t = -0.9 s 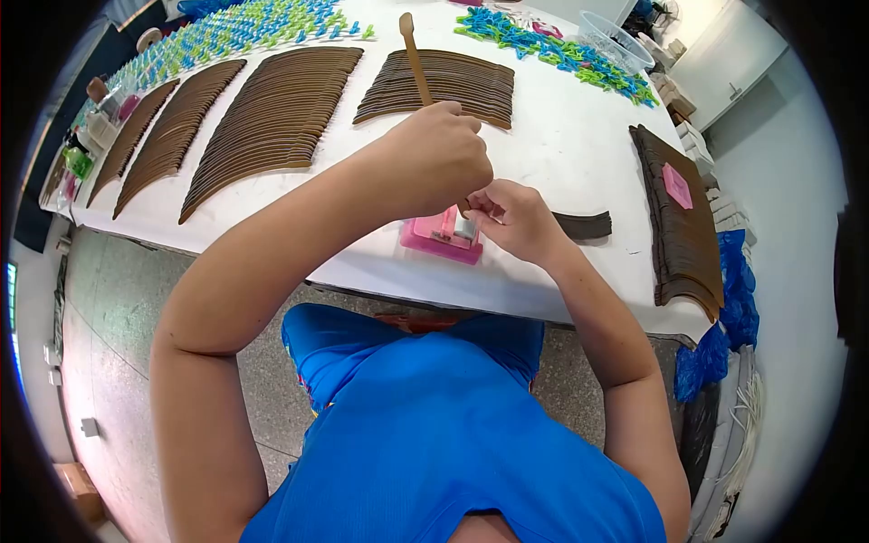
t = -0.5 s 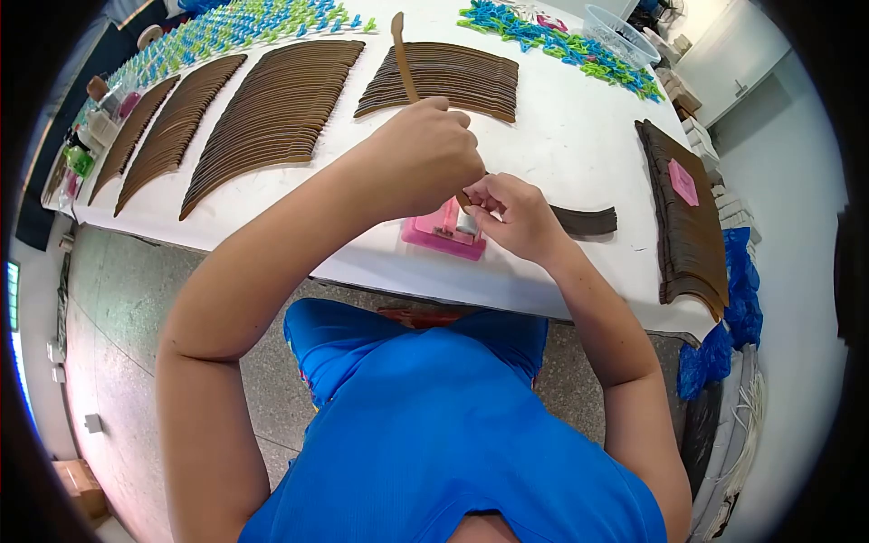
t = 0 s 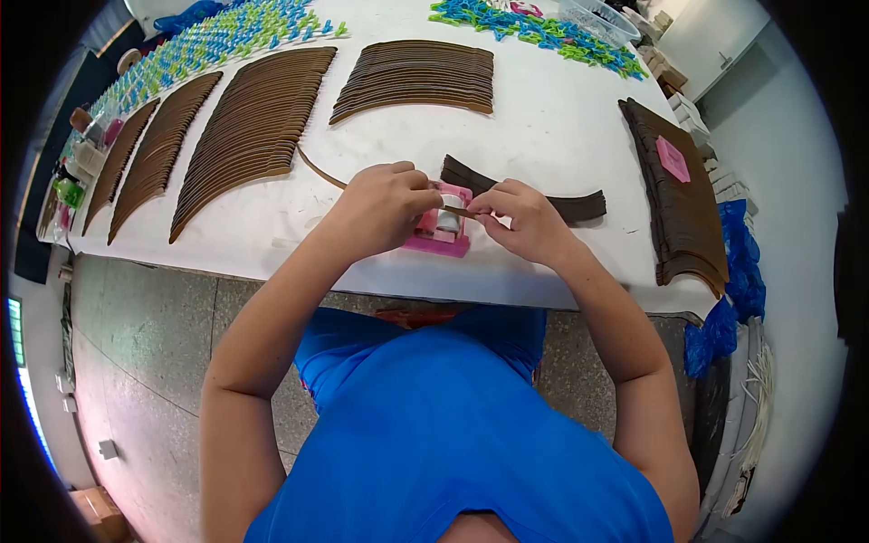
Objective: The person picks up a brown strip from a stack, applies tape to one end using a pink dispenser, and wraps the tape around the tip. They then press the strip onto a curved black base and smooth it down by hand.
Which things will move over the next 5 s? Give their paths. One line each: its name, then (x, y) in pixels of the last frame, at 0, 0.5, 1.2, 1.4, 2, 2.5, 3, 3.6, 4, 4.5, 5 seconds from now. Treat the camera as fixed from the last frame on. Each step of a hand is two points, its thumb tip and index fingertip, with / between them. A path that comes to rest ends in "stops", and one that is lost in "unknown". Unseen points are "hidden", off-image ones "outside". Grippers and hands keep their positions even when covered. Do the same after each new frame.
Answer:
thin curved brown strip: (383, 200) (459, 211) (576, 197) (581, 171) (501, 167) (462, 112) (433, 100) (408, 113) (404, 113) (411, 109) (413, 103)
left hand: (417, 210)/(433, 204) (421, 217)/(439, 207) (458, 211)/(473, 207) (476, 208)/(488, 202) (404, 165)/(413, 152) (337, 149)/(340, 139) (360, 131)/(367, 119) (393, 151)/(395, 141) (396, 152)/(389, 136) (402, 140)/(393, 125) (404, 134)/(395, 119)
right hand: (486, 216)/(474, 211) (555, 237)/(549, 231) (654, 211)/(651, 201) (673, 168)/(670, 156) (629, 215)/(625, 212) (566, 178)/(572, 149) (527, 124)/(527, 120) (483, 125)/(488, 123) (483, 141)/(491, 125) (464, 153)/(474, 129) (465, 144)/(477, 120)

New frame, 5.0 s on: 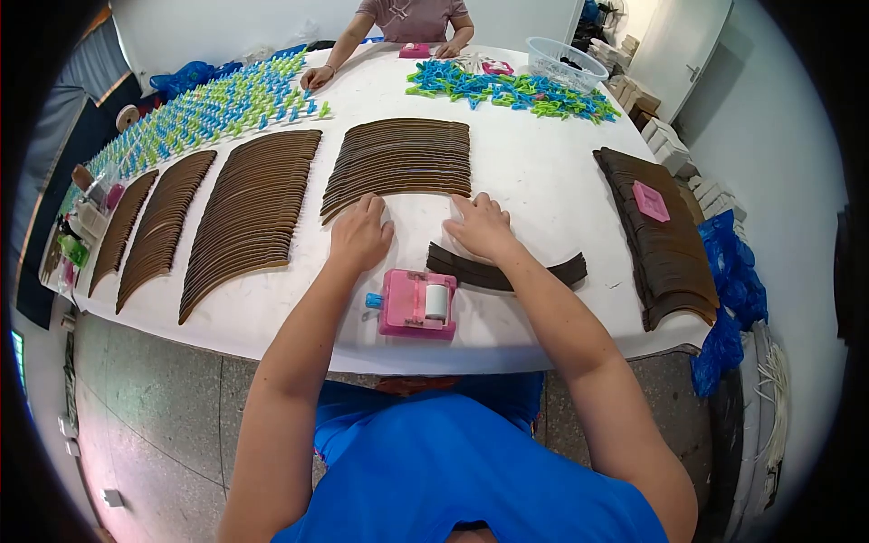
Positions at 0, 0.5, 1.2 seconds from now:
left hand: (390, 223)/(380, 207) (373, 230)/(361, 222) (362, 232)/(347, 225)

